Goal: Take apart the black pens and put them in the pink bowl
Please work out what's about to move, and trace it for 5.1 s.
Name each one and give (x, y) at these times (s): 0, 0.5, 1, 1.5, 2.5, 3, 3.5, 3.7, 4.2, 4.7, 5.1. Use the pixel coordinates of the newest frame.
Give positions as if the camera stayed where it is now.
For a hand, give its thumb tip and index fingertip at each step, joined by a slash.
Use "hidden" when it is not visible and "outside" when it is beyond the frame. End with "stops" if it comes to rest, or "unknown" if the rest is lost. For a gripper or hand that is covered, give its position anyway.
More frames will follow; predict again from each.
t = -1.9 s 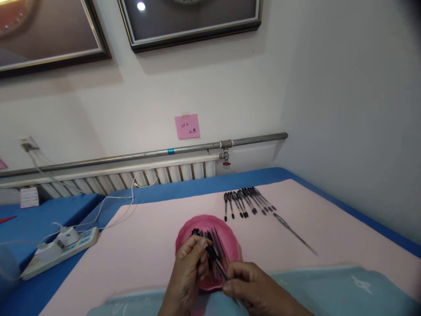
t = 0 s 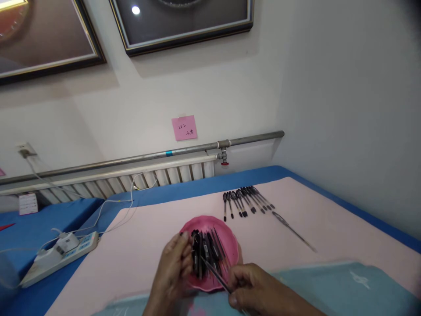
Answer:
black pen with clear barrel: (220, 279) (233, 254) (233, 252) (235, 251) (233, 239) hidden hidden hidden hidden hidden hidden
black pen with clear barrel: (291, 230) (291, 230) (291, 230) (291, 230) (291, 230) (291, 230) (279, 232) (240, 230) (201, 260) (211, 253) (209, 264)
left hand: (192, 233)/(187, 247) (217, 257)/(213, 269) (238, 274)/(235, 283) (231, 259)/(233, 277) (194, 249)/(197, 258) (198, 252)/(199, 257) (197, 252)/(200, 253) (197, 246)/(202, 246) (178, 225)/(179, 236) (191, 233)/(195, 243) (197, 237)/(204, 235)
right hand: (234, 296)/(236, 289) (229, 256)/(237, 264) (229, 255)/(238, 264) (231, 251)/(237, 262) (229, 218)/(231, 223) (239, 217)/(237, 220) (288, 238)/(284, 244) (252, 236)/(251, 242) (214, 267)/(215, 264) (216, 254)/(218, 256) (217, 271)/(216, 275)

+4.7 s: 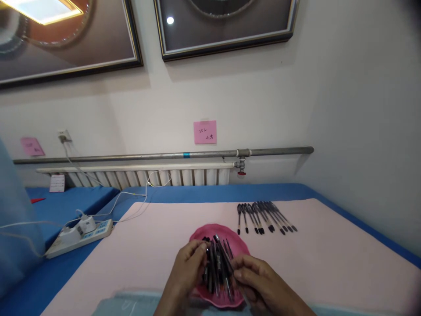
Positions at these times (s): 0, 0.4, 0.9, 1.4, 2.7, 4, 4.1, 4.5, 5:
black pen with clear barrel: (229, 267) (228, 279) (227, 282) (230, 283) (237, 284) hidden hidden hidden hidden
left hand: (206, 241)/(208, 251) (213, 246)/(219, 245) (211, 245)/(215, 248) (213, 246)/(216, 248) (204, 244)/(208, 249) (193, 244)/(197, 247) unknown
right hand: (232, 269)/(233, 271) (234, 288)/(231, 292) (229, 280)/(227, 292) (227, 281)/(231, 290) (235, 285)/(238, 284) (250, 251)/(251, 257) (248, 252)/(250, 259) (247, 253)/(250, 259) (248, 252)/(248, 255)

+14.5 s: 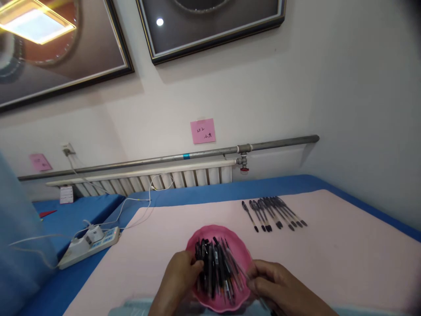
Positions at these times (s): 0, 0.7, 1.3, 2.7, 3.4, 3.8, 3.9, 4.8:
black pen with clear barrel: (245, 275) (226, 269) (226, 267) hidden hidden hidden hidden hidden
left hand: (201, 261)/(199, 271) (216, 239)/(220, 249) (212, 238)/(214, 249) (202, 238)/(198, 254) (205, 255)/(205, 255) (206, 255)/(209, 257) (207, 255)/(209, 258) (208, 244)/(213, 248)
right hand: (252, 284)/(251, 288) (241, 295)/(239, 296) (241, 297)/(244, 292) (245, 269)/(247, 278) (248, 265)/(246, 271) (248, 258)/(243, 261) (256, 248)/(250, 251) (260, 228)/(252, 228)

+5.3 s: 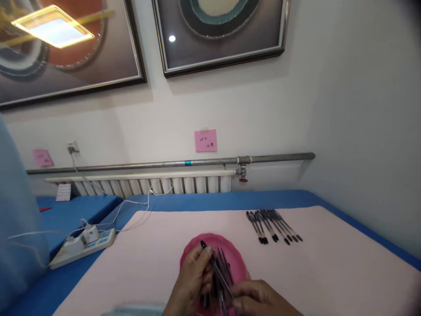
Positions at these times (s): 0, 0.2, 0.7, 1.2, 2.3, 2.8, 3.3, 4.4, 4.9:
black pen with clear barrel: (220, 273) (225, 279) (234, 273) (230, 277) (233, 280) (230, 276) (228, 276) (242, 270) (244, 269)
left hand: (212, 244)/(209, 256) (203, 239)/(198, 254) (191, 249)/(188, 263) (211, 245)/(210, 258) (212, 247)/(215, 248) (215, 248)/(219, 250) (214, 249)/(218, 250) (207, 255)/(204, 264) (208, 266)/(211, 266)
right hand: (235, 303)/(236, 312) (241, 314)/outside (243, 294)/(244, 301) (239, 296)/(243, 307) (237, 279)/(233, 301) unknown

